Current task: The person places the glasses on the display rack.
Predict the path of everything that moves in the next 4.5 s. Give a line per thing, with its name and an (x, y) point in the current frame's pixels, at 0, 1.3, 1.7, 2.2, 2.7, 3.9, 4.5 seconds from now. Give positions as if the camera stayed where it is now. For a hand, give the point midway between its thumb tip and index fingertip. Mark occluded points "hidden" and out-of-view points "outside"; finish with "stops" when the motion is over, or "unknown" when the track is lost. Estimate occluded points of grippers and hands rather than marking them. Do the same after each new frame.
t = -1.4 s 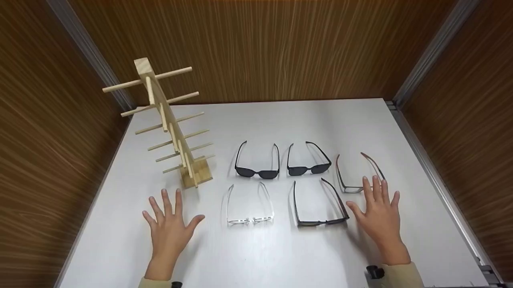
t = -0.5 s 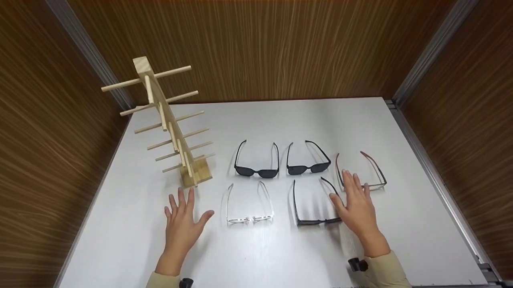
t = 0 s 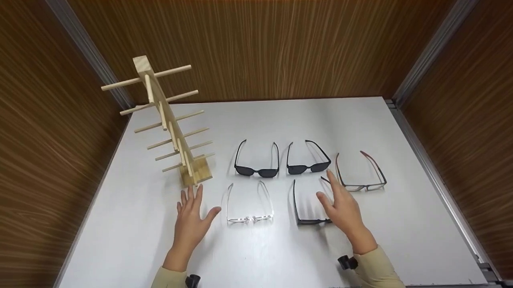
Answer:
thin metal-framed clear glasses: (250, 218) (250, 218) (250, 218) (250, 218) (250, 218) (244, 216) (237, 215)
left hand: (216, 195) (225, 200) (228, 204) (232, 209) (235, 213) (226, 210) (218, 209)
right hand: (327, 181) (285, 196) (278, 203) (276, 207) (274, 210) (269, 208) (261, 204)

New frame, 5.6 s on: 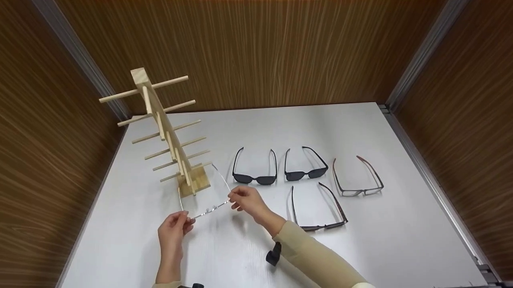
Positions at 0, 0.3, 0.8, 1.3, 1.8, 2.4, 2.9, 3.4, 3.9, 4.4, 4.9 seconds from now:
thin metal-framed clear glasses: (211, 210) (206, 206) (202, 199) (198, 193) (196, 192) stops
left hand: (192, 209) (187, 206) (185, 199) (182, 192) (178, 190) (177, 189) (176, 189) (171, 195) (174, 202) (181, 208) (190, 212)
right hand: (234, 194) (228, 190) (226, 184) (223, 180) (220, 179) (218, 179) (219, 180) (228, 178) (236, 177) (239, 185) (242, 196)

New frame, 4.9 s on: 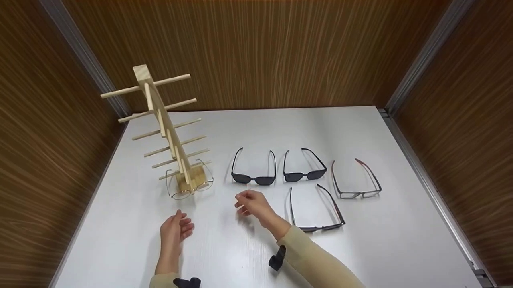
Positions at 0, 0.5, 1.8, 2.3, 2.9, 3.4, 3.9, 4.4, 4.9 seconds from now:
left hand: (188, 211) (197, 213) (230, 207) (241, 206) (261, 203) (276, 206) (286, 210) (292, 216) (299, 220)
right hand: (241, 195) (252, 205) (291, 203) (309, 201) (331, 200) (350, 201) (364, 204) (354, 211) (348, 214)

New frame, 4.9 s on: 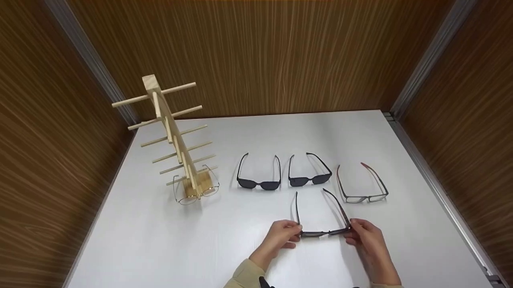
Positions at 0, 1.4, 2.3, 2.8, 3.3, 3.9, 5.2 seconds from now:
brown-tinted sunglasses: (326, 233) (317, 226) (305, 224) (298, 223) (286, 219) (271, 215) (239, 211)
left hand: (305, 224) (297, 219) (285, 218) (277, 218) (266, 215) (250, 212) (219, 210)
right hand: (355, 218) (345, 213) (331, 211) (325, 209) (314, 205) (298, 200) (268, 191)

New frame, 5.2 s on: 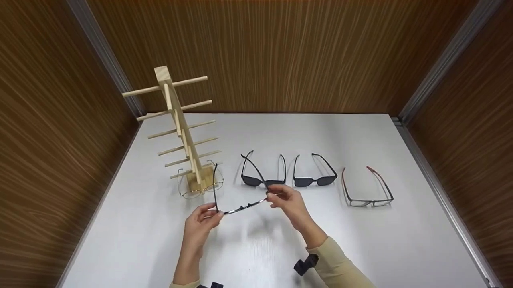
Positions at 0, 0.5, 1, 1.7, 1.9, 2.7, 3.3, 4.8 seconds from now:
brown-tinted sunglasses: (244, 208) (237, 205) (229, 201) (215, 193) (212, 190) (200, 182) stops
left hand: (223, 206) (216, 205) (208, 204) (193, 195) (189, 192) (178, 182) (176, 178) (179, 187)
right hand: (273, 190) (265, 187) (256, 181) (242, 174) (238, 172) (228, 167) (225, 166) (235, 171)

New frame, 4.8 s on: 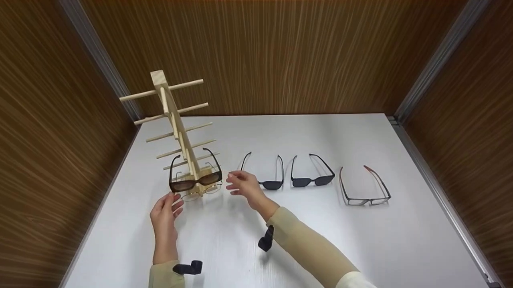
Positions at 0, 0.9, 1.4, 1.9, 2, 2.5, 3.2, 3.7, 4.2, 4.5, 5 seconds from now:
left hand: (178, 190) (192, 196) (204, 199) (215, 201) (218, 201) (232, 199) (242, 192) (241, 185) (242, 180) (243, 178) (246, 176)
right hand: (233, 173) (244, 185) (252, 192) (259, 197) (261, 198) (269, 197) (283, 193) (287, 188) (288, 185) (286, 183) (286, 181)

